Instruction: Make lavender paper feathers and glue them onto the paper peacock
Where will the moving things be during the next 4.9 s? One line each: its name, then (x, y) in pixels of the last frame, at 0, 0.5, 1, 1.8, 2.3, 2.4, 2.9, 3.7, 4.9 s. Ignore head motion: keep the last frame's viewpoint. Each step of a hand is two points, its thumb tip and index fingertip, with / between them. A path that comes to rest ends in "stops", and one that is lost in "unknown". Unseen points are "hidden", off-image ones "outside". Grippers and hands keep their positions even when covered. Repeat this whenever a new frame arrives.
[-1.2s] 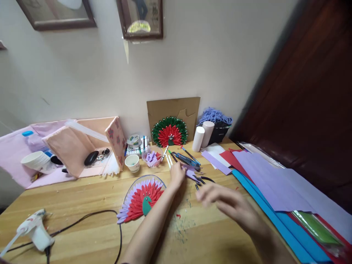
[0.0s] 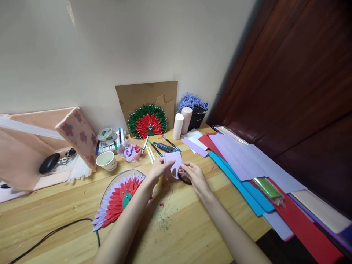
black-handled scissors: (185, 178) (181, 170) (180, 174) (176, 178) (177, 178) (177, 179) (178, 179) (191, 169) (193, 169)
notched lavender paper scrap: (174, 162) (165, 159) (153, 151) (165, 157) (165, 157) (166, 157) (167, 157) (174, 175) (174, 163)
left hand: (176, 160)/(173, 165) (167, 158)/(165, 158) (158, 150)/(156, 151) (171, 157)/(168, 159) (172, 158)/(170, 159) (172, 158)/(170, 158) (172, 157)/(170, 158) (175, 175)/(173, 174) (166, 153)/(160, 150)
right hand: (182, 165)/(182, 165) (190, 176)/(188, 170) (174, 178)/(172, 174) (182, 174)/(167, 184) (184, 176)/(170, 185) (185, 177)/(171, 185) (187, 174)/(168, 184) (178, 170)/(185, 170) (181, 167)/(185, 166)

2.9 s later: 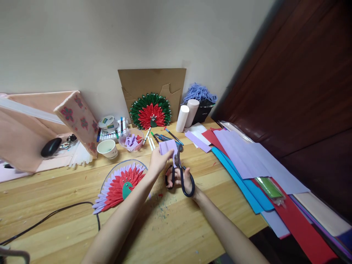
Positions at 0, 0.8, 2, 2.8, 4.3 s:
black-handled scissors: (179, 172) (194, 163) (195, 162) hidden (175, 176)
notched lavender paper scrap: (169, 149) (175, 167) (176, 156) (162, 149) (162, 149)
left hand: (174, 150)/(172, 150) (176, 168)/(174, 166) (168, 145)/(162, 141) (167, 145)/(163, 147) (167, 146)/(165, 149)
right hand: (189, 167)/(168, 176) (180, 163)/(186, 163) (182, 160)/(187, 160) unknown

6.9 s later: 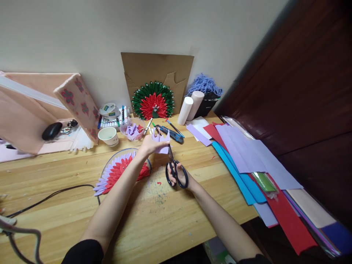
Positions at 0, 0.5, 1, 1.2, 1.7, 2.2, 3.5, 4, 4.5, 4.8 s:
notched lavender paper scrap: (163, 143) (165, 141) (166, 136) (168, 137) (170, 138) (173, 140) (174, 143) (174, 144) (175, 145) (177, 146)
left hand: (170, 143)/(163, 141) (167, 137)/(165, 141) (168, 142)/(164, 143) (167, 138)/(165, 140) (167, 135)/(165, 138) (170, 138)/(168, 141) (174, 142)/(169, 146) (173, 143)/(168, 147) stops
right hand: (179, 164)/(169, 173) (179, 162)/(171, 170) (179, 161)/(173, 169) (178, 161)/(173, 169) (182, 163)/(167, 172) (184, 161)/(169, 171) (186, 160)/(171, 171) (179, 161)/(172, 170) (186, 160)/(171, 170) (183, 160)/(171, 169)

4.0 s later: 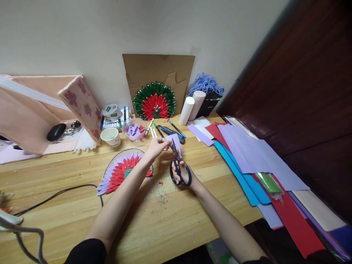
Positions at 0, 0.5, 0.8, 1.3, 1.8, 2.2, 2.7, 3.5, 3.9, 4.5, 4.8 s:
black-handled scissors: (178, 165) (179, 165) (179, 165) (179, 164) (180, 164) (180, 163) (179, 164) (179, 166) (179, 166) (177, 166) (185, 161)
notched lavender paper scrap: (175, 144) (176, 145) (179, 146) (177, 144) (180, 147) (180, 147) (176, 149) (168, 161) stops
small lavender paper feather: hidden hidden hidden hidden hidden hidden (171, 137) (167, 143) stops
left hand: (175, 143)/(170, 147) (173, 145)/(171, 148) (174, 145)/(171, 149) (173, 142)/(170, 147) (176, 146)/(174, 149) (175, 143)/(173, 147) (170, 138)/(168, 141) (166, 142)/(167, 144) stops

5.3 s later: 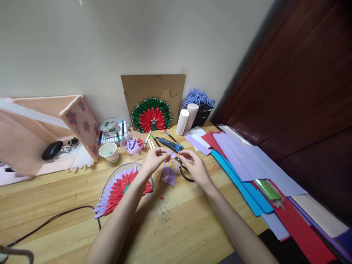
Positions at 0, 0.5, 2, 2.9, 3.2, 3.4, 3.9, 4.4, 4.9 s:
small lavender paper feather: (172, 155) (154, 145) (157, 148) (162, 153) (160, 149) (160, 151) (164, 148) (163, 150) (164, 153)
left hand: (173, 154)/(170, 154) (159, 144)/(158, 149) (156, 147)/(161, 150) (155, 152)/(158, 153) (154, 150)/(157, 152) (154, 150)/(158, 153) (161, 155)/(166, 148) (160, 155)/(165, 151) (159, 155)/(163, 154)
right hand: (180, 157)/(179, 154) (159, 144)/(156, 144) (165, 151)/(160, 148) (168, 150)/(168, 150) (168, 146)/(168, 143) (165, 150)/(166, 150) (165, 150)/(167, 147) (166, 153)/(165, 150) (168, 153)/(167, 154)

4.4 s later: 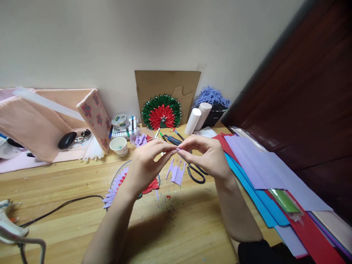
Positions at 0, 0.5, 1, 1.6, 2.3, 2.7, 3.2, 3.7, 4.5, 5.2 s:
left hand: (174, 153)/(180, 150) (173, 154)/(178, 152) (169, 153)/(172, 148) (172, 153)/(176, 152) (177, 151)/(178, 152) (175, 150)/(178, 152) (176, 151)/(176, 155) (176, 153)/(178, 151) (171, 149)/(178, 144) (176, 149)/(179, 146)
right hand: (180, 152)/(179, 149) (183, 152)/(181, 153) (187, 149)/(188, 149) (186, 148)/(186, 147) (182, 151)/(180, 152) (182, 155)/(177, 154) (180, 156)/(176, 153) (180, 152)/(180, 151) (183, 148)/(182, 148) (181, 148)/(180, 146)

